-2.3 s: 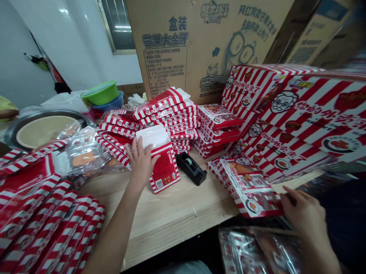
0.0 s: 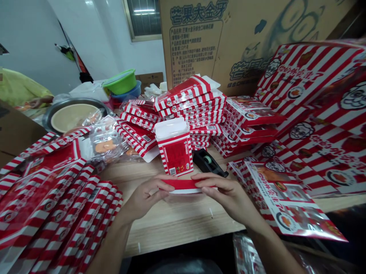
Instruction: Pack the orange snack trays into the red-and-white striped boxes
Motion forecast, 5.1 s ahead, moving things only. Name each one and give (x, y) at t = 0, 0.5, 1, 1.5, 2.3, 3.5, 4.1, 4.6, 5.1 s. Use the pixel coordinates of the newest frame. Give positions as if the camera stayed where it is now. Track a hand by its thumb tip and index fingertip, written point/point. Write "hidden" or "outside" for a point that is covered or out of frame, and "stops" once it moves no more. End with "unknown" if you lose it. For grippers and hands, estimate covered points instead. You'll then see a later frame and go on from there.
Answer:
red-and-white striped box: (182, 189) (183, 190) (189, 191) (190, 189) (195, 196) (211, 211) (296, 196) (303, 201) (303, 201)
red-and-white striped box: (176, 152) (176, 152) (176, 152) (176, 152) (176, 152) (176, 152) (178, 155) (228, 238) (217, 237)
left hand: (168, 192)/(173, 193) (172, 192)/(173, 194) (173, 188)/(175, 189) (172, 186)/(174, 188) (179, 197)/(183, 197) (218, 243)/(225, 224) (172, 146)/(170, 137) (184, 187)/(186, 191) (190, 204)/(190, 210)
right hand: (203, 190)/(196, 188) (203, 197)/(195, 190) (226, 173)/(219, 168) (224, 173)/(224, 177) (228, 187)/(227, 193) (243, 203)/(218, 194) (336, 206)/(334, 203) (200, 187)/(197, 180) (205, 189)/(202, 181)

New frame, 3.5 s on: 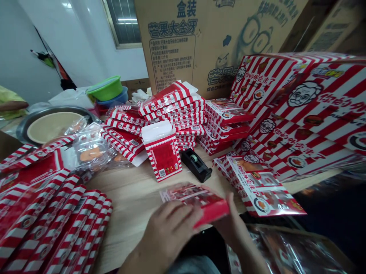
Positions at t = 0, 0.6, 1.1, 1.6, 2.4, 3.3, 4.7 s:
red-and-white striped box: (196, 203) (267, 182) stops
red-and-white striped box: (164, 155) (164, 156) (211, 224) (204, 226) (171, 191) (174, 200) (171, 220)
left hand: (200, 229)/(205, 212) (158, 148)/(156, 139) (172, 186)/(175, 189) (179, 201)/(179, 207) (169, 199)/(166, 200) (148, 214)/(156, 185) (154, 229)/(155, 225)
right hand: (222, 193)/(202, 188) (294, 186)/(293, 183) (188, 184)/(184, 178) (192, 186)/(189, 179) (183, 192)/(181, 193) (189, 184)/(186, 174) (184, 234)/(176, 220)

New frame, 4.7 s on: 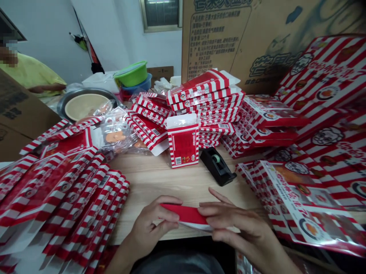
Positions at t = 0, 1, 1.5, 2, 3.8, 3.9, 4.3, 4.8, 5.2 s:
red-and-white striped box: (192, 218) (198, 228) (195, 211) (192, 196) hidden hidden (334, 212) stops
red-and-white striped box: (184, 143) (184, 143) (184, 143) (184, 143) (187, 145) (187, 147) (195, 182) (193, 194) (199, 201)
right hand: (212, 242)/(206, 226) (241, 209)/(225, 204) (231, 169)/(232, 176) (236, 181)/(234, 187) unknown

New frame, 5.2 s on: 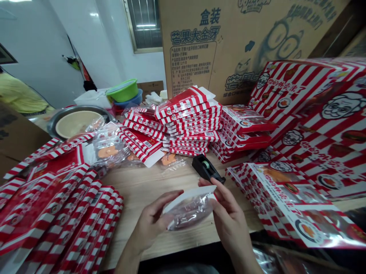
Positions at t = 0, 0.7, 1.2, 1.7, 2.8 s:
red-and-white striped box: (190, 209) (188, 213) (190, 224) (189, 223) (188, 217)
left hand: (173, 213)/(178, 195) (169, 220)/(181, 212) (176, 249)/(183, 230) (168, 224)/(177, 215) (173, 222)/(175, 225)
right hand: (211, 197)/(210, 182) (202, 211)/(203, 211) (210, 229)/(205, 224) (204, 232)/(196, 218) (221, 174)/(219, 177)

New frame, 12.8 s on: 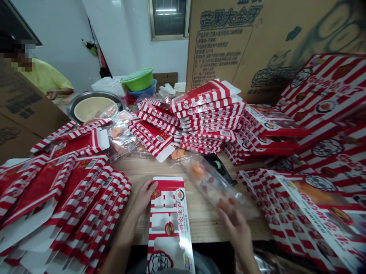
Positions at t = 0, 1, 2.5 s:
red-and-white striped box: (169, 227) (176, 231) (180, 236)
clear-wrapped orange snack tray: (217, 189) (223, 153) (200, 167)
left hand: (158, 182)/(159, 183) (163, 184)/(164, 190) (167, 186)/(162, 194)
right hand: (223, 209)/(226, 205) (221, 162)/(213, 160) (205, 177)/(202, 171)

